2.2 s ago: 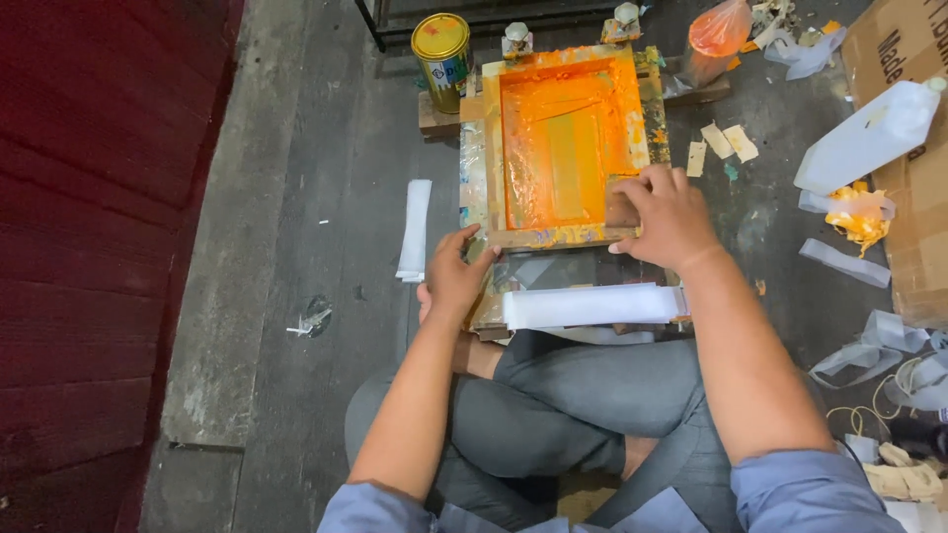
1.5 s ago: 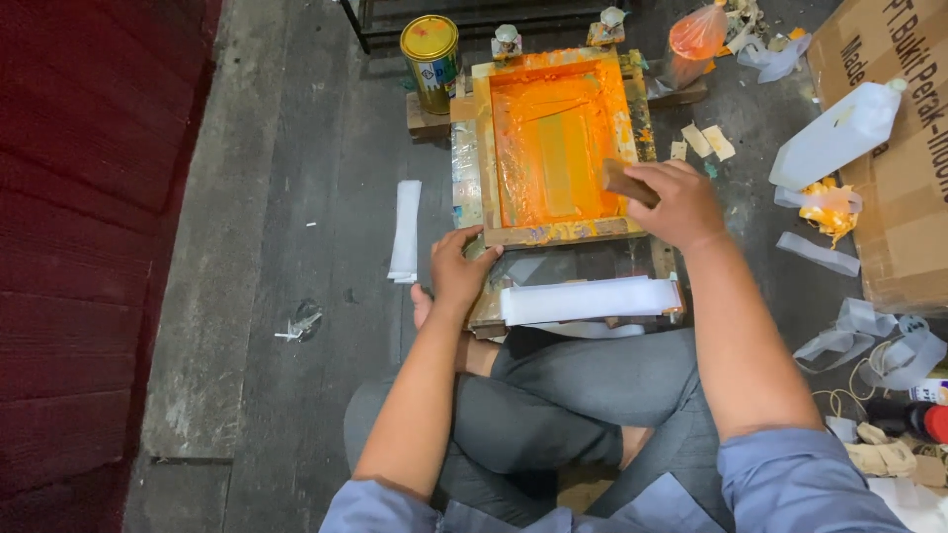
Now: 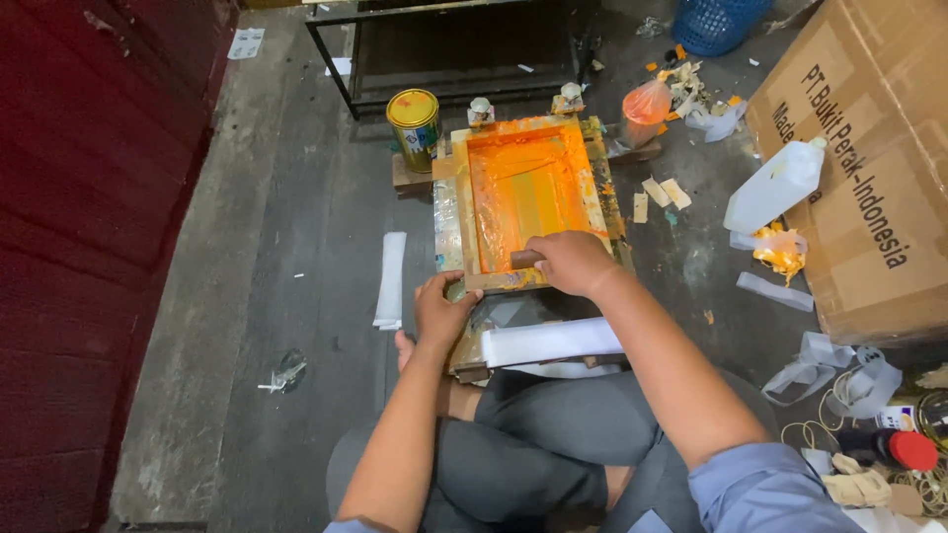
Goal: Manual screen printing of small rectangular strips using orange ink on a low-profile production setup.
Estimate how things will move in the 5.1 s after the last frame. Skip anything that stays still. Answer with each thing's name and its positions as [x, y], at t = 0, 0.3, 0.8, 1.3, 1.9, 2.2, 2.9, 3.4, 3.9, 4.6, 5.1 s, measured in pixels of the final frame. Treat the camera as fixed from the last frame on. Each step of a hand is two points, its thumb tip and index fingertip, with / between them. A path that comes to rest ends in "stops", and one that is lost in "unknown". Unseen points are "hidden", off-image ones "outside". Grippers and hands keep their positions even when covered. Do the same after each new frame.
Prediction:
wooden squeegee: [536, 258] [525, 209] [524, 209] [541, 257] [520, 197] [523, 204] [526, 210] [529, 203] [535, 239] [528, 205] [544, 255]
right hand: [541, 261]/[531, 252] [533, 214]/[520, 208] [533, 215]/[519, 206] [549, 261]/[535, 250] [528, 203]/[507, 193] [532, 209]/[513, 201] [540, 214]/[518, 206] [539, 209]/[521, 197] [546, 243]/[529, 234] [538, 217]/[523, 203] [551, 262]/[534, 251]

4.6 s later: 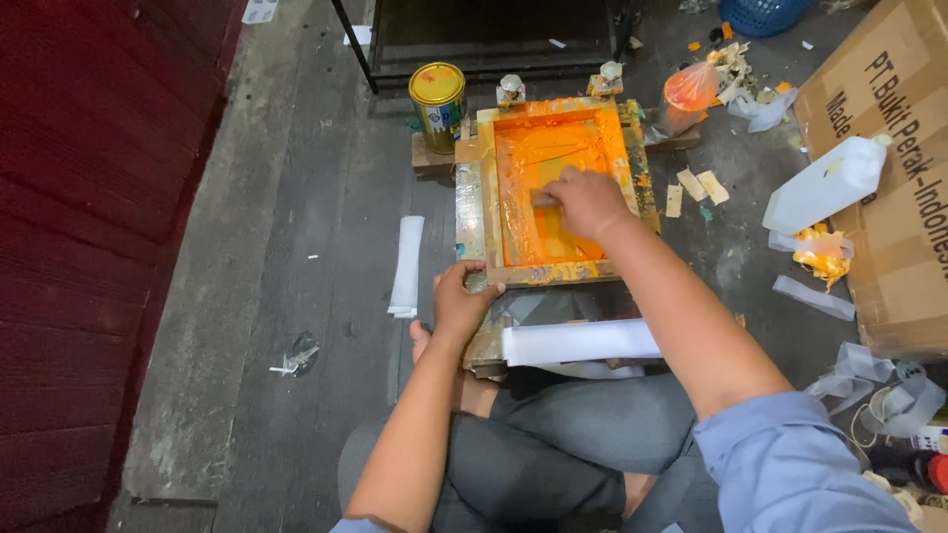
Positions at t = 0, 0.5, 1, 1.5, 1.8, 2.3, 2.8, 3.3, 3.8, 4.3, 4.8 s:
wooden screen frame with orange ink: [557, 188] [557, 188] [557, 188] [557, 188] [557, 188] [558, 189] [565, 184] [575, 169] [573, 137] stops
wooden squeegee: [555, 197] [574, 254] [627, 246] [636, 244] [634, 252] [633, 251] [646, 238] [666, 202] [675, 141] [683, 138] [684, 140]
translucent white strip: hidden hidden hidden hidden hidden hidden [586, 272] [586, 272] [586, 272] [583, 225] [596, 222]
left hand: [504, 290]/[484, 269] [505, 289]/[485, 268] [504, 289]/[484, 267] [506, 294]/[484, 268] [505, 292]/[486, 268] [505, 292]/[487, 266] [499, 275]/[483, 263] [508, 282]/[489, 269] [505, 290]/[497, 278] [569, 287]/[572, 259] [546, 280]/[553, 263]
right hand: [566, 209]/[550, 194] [581, 260]/[562, 247] [651, 251]/[620, 237] [648, 261]/[626, 242] [633, 284]/[625, 250] [621, 282]/[620, 248] [626, 270]/[627, 243] [631, 233]/[638, 203] [651, 176]/[653, 131] [643, 177]/[653, 131] [644, 179]/[650, 136]

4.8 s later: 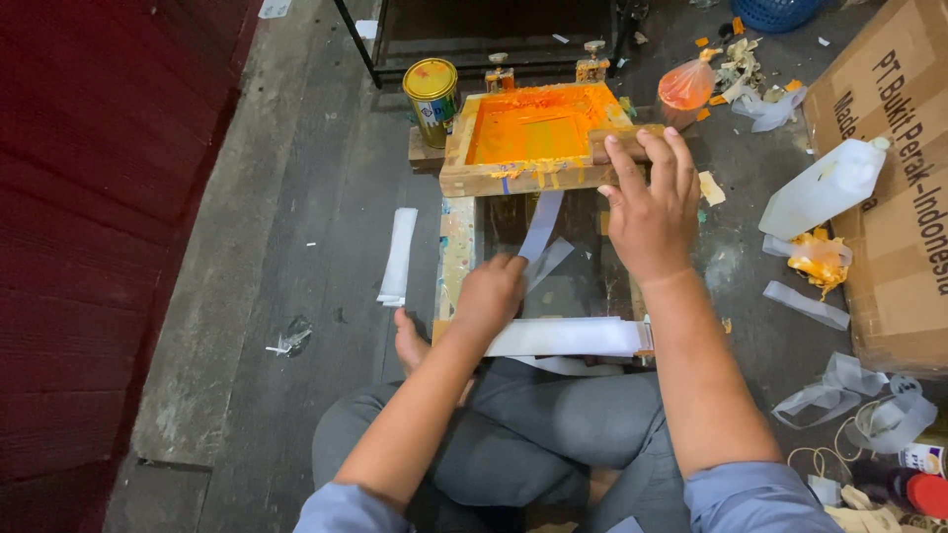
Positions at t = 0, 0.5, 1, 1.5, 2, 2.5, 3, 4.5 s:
wooden screen frame with orange ink: [539, 135] [541, 153] [537, 178] stops
wooden squeegee: [625, 145] [620, 180] [603, 234] [609, 243] stops
translucent white strip: [542, 225] [504, 305] [496, 284] [492, 249] [497, 238] [506, 242] stops
left hand: [518, 280]/[525, 264] [440, 296]/[443, 288] [439, 286]/[436, 280] [450, 280]/[444, 276] [471, 281]/[473, 275] [485, 290]/[482, 279] [485, 290]/[481, 279] [458, 288]/[449, 273]
right hand: [603, 183]/[606, 140] [598, 215]/[602, 177] [592, 271]/[572, 210] [510, 288]/[527, 247] [476, 272]/[487, 278] [516, 240]/[519, 243] [558, 213]/[563, 208] [553, 216]/[560, 198]

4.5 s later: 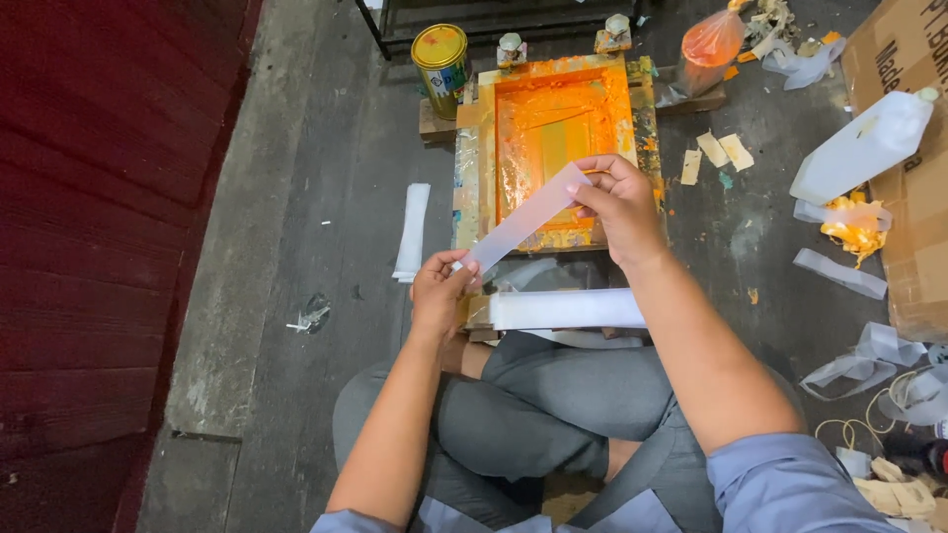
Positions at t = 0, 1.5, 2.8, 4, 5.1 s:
translucent white strip: [523, 221] [526, 213] [410, 219] [407, 227] [414, 227]
left hand: [474, 266]/[465, 251] [482, 263]/[470, 254] [404, 259]/[401, 250] [394, 261]/[392, 254] [536, 311]/[534, 277]
right hand: [571, 188]/[579, 168] [565, 189]/[576, 183] [419, 192]/[419, 183] [390, 208]/[411, 184] [594, 305]/[589, 274]

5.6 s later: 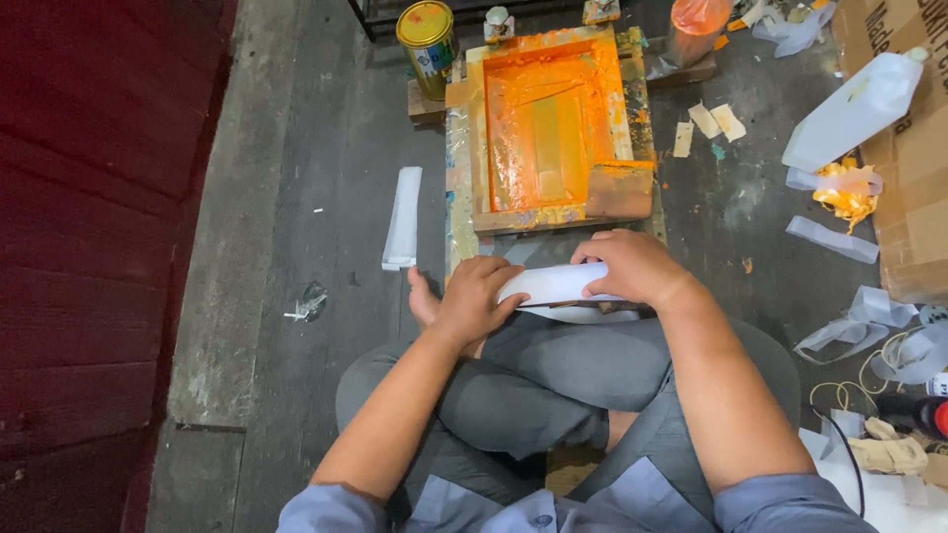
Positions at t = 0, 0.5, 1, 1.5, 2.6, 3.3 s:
translucent white strip: [560, 283] [557, 280] [561, 267] [560, 210] [561, 206] [579, 216]
left hand: [525, 296]/[523, 268] [521, 296]/[517, 269] [522, 289]/[506, 286] [510, 269]/[508, 254] [533, 275]/[525, 266] [537, 283]/[528, 282]
right hand: [588, 293]/[579, 268] [589, 291]/[586, 263] [591, 267]/[599, 263] [572, 219]/[575, 205] [564, 224]/[576, 195] [609, 194]/[615, 188]

